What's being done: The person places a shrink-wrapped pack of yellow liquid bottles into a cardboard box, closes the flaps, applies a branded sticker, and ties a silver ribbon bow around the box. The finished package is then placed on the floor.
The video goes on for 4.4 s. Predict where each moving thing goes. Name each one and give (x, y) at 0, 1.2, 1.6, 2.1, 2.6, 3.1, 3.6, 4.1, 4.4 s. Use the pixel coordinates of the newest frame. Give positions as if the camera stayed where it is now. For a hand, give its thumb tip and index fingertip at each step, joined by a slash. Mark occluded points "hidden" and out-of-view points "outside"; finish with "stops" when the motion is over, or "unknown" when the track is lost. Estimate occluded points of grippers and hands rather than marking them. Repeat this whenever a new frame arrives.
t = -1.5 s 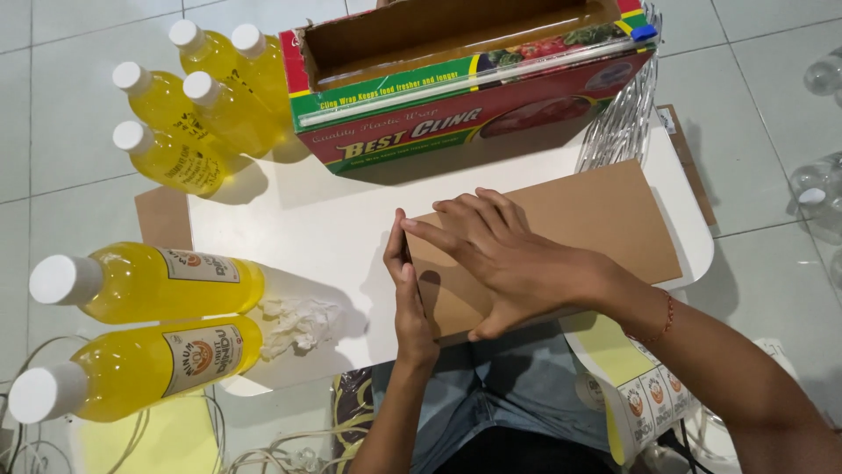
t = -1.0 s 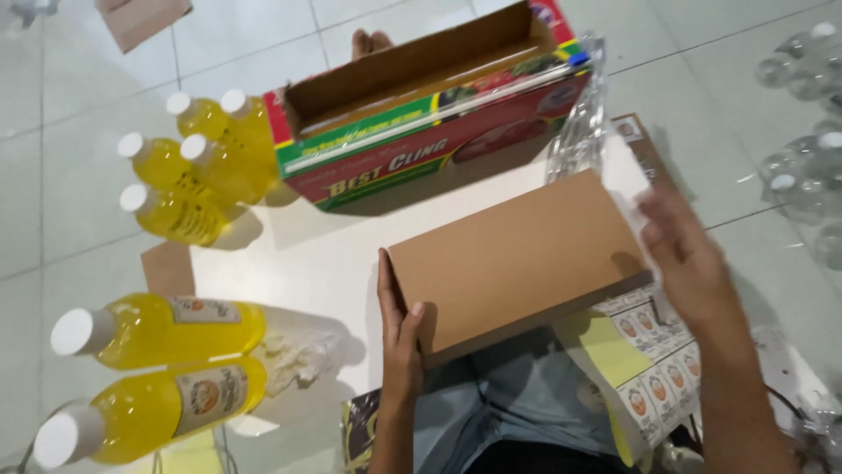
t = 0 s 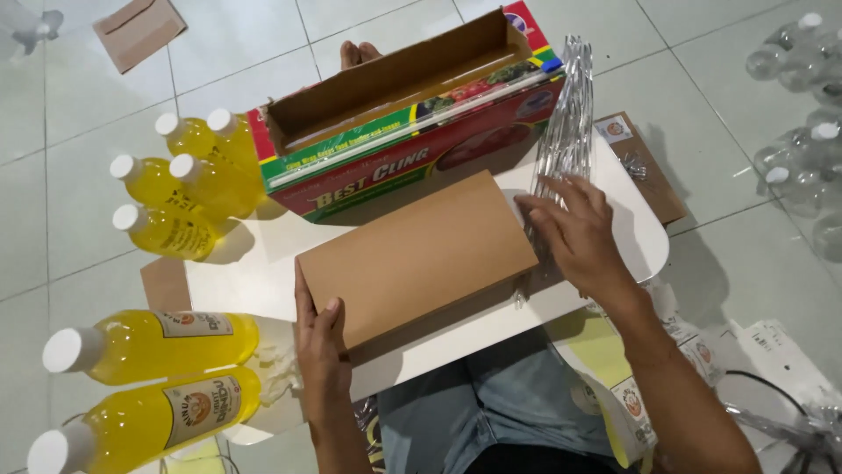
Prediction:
brown cardboard box: (417, 261) (394, 270) (395, 276) (402, 265) (412, 263) (407, 264) (406, 269) (397, 261) (397, 261)
yellow-backed sticker sheet: (625, 375) (625, 375) (625, 375) (625, 375) (625, 375) (625, 375) (625, 382) (632, 378) (662, 359)
large bundle of silver ribbon strands: (563, 158) (545, 203) stops
left hand: (338, 306)/(303, 263) (330, 310)/(299, 267) (343, 319)/(304, 265) (330, 310)/(289, 267) (342, 312)/(300, 271) (346, 313)/(316, 278) (338, 317)/(309, 273) (322, 355)/(290, 323) outside/(525, 374)
right hand: (535, 221)/(524, 205) (432, 329)/(418, 253) (440, 313)/(437, 237) (514, 270)/(501, 211) (529, 276)/(527, 218) (656, 300)/(649, 292) (612, 315)/(611, 306) (660, 297)/(661, 297) (731, 340)/(710, 325)

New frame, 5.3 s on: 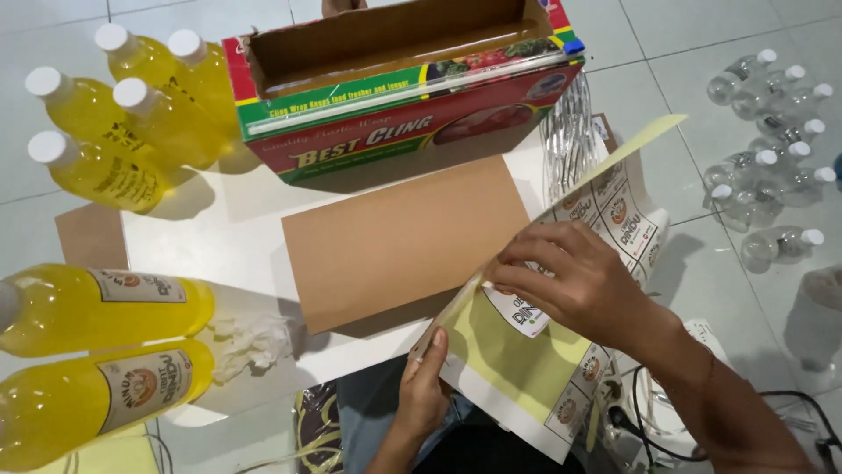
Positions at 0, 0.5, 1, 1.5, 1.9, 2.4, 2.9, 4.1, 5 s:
yellow-backed sticker sheet: (559, 300) (563, 315) (587, 346) (565, 323) stops
white branded sticker: (520, 305) (549, 321) (628, 339) (390, 288) (328, 270) (333, 270) (329, 264) (334, 259) (338, 266)
left hand: (442, 339)/(464, 319) (447, 335)/(476, 304) (538, 373)/(553, 324) (384, 386)/(385, 373) (349, 333)/(331, 315) (375, 330)/(358, 299) (376, 337)/(357, 301) (368, 349)/(360, 300) (378, 353)/(366, 307)
right hand: (502, 288)/(494, 269) (583, 317)/(568, 323) (611, 370)/(616, 329) (386, 291)/(366, 252) (327, 264)/(299, 240) (330, 264)/(303, 240) (311, 250)/(297, 230) (306, 213)/(321, 200) (303, 208)/(327, 210)

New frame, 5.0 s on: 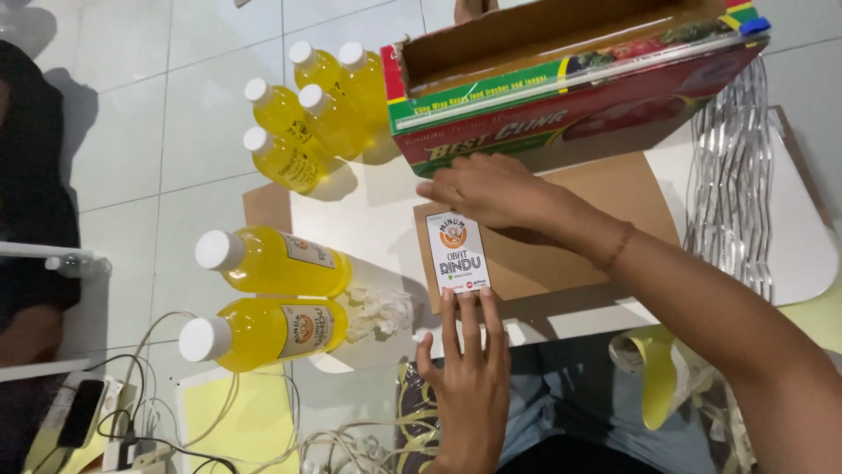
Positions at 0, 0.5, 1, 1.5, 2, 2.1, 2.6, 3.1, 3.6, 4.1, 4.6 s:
white branded sticker: (457, 252) (453, 264) (451, 270) (446, 266) (446, 251) (444, 250) (444, 250) (444, 250) (449, 253) (449, 249) (447, 261)
left hand: (490, 337)/(483, 293) (500, 340)/(482, 296) (503, 348)/(481, 300) (426, 224)/(401, 211) (412, 211)/(396, 193) (416, 211)/(399, 192) (415, 211)/(404, 185) (417, 213)/(398, 188) (439, 283)/(405, 253) (432, 295)/(402, 263) (438, 288)/(404, 256)
right hand: (429, 197)/(447, 199) (453, 213)/(455, 199) (464, 213)/(457, 187) (479, 328)/(455, 252) (463, 288)/(464, 213) (461, 286)/(465, 208) (456, 286)/(455, 211) (458, 324)/(452, 235) (473, 341)/(458, 271) (480, 341)/(471, 277) (475, 337)/(458, 286)

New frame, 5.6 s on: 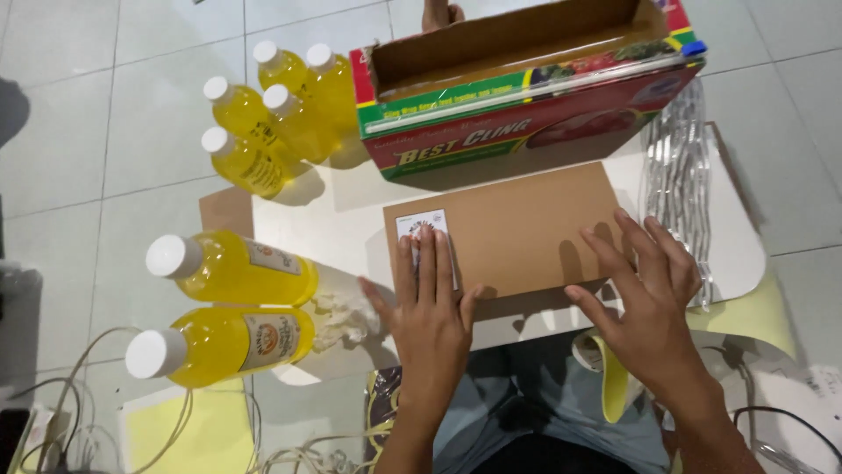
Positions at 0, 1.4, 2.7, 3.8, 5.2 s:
yellow-backed sticker sheet: (717, 327) (686, 318) (735, 329) stops
small bunch of silver ribbon strands: hidden hidden (679, 199) (490, 233) (429, 248)
left hand: (475, 284)/(434, 236) (527, 292)/(491, 236) (528, 292)/(493, 236) (513, 288)/(514, 246) (400, 217)/(403, 184)
right hand: (571, 289)/(589, 230) (585, 384)/(571, 345) (679, 238)/(692, 242) (523, 357)/(515, 340) (625, 289)/(640, 267)

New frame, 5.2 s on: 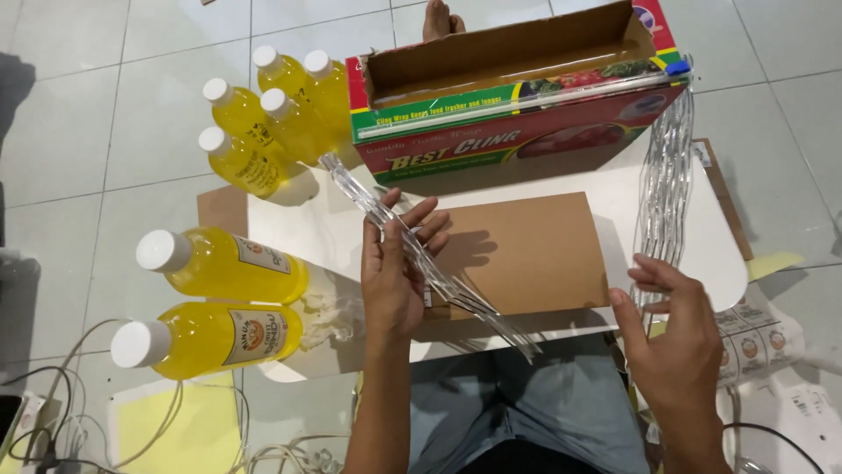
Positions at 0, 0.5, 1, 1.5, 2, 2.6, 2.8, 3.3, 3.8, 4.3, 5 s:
small bunch of silver ribbon strands: (418, 253) (435, 225) (411, 220) (422, 197) (427, 178) (397, 175) (391, 200) (395, 203) stops
left hand: (391, 221)/(396, 189) (406, 229)/(417, 192) (427, 229)/(373, 173) (437, 236)/(407, 185) (481, 211)/(490, 197) (438, 207)/(442, 183) (424, 212)/(432, 188) (429, 214)/(437, 189) (433, 215)/(442, 190) (433, 215)/(442, 191) (441, 217)/(441, 204)
right hand: (608, 300)/(623, 279) (472, 270)/(473, 250) (462, 243)/(457, 217) (477, 236)/(476, 231) (482, 228)/(481, 220) (482, 228)/(479, 221) (504, 214)/(490, 207) (507, 225)/(491, 219) (495, 221)/(484, 205) (484, 233)/(476, 225) (476, 244)/(474, 234)

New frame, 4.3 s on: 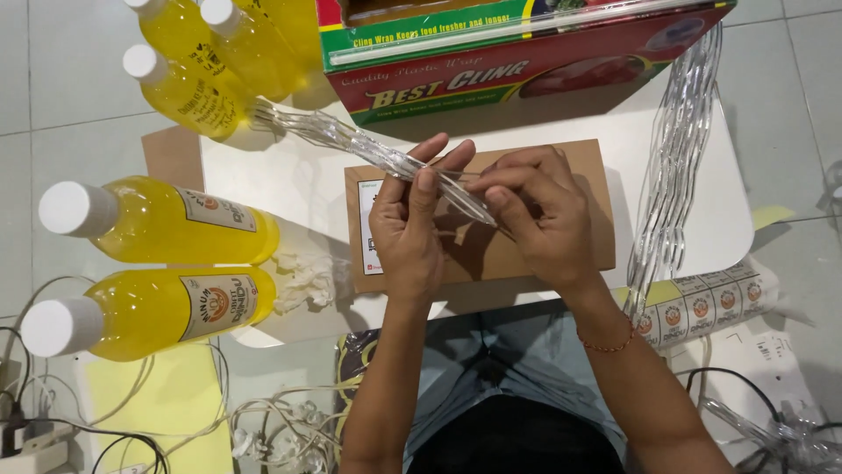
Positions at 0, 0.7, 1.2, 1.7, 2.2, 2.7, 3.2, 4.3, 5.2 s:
small bunch of silver ribbon strands: (379, 155) (379, 151) (384, 138) (384, 136) (387, 134) (387, 127) (385, 116) (397, 93) (462, 108)
left hand: (422, 173)/(434, 142) (433, 176)/(433, 158) (456, 177)/(452, 167) (467, 175)/(460, 160) (471, 176)/(465, 163) (461, 172)/(460, 161) (437, 162)/(425, 156) (435, 164)/(421, 141) (467, 173)/(468, 149)
right hand: (484, 195)/(475, 185) (473, 208)/(471, 195) (490, 186)/(490, 179) (489, 184)/(494, 167) (503, 174)/(495, 169) (493, 182)/(489, 172) (474, 201)/(475, 166) (474, 207)/(475, 186) (498, 236)/(501, 222)

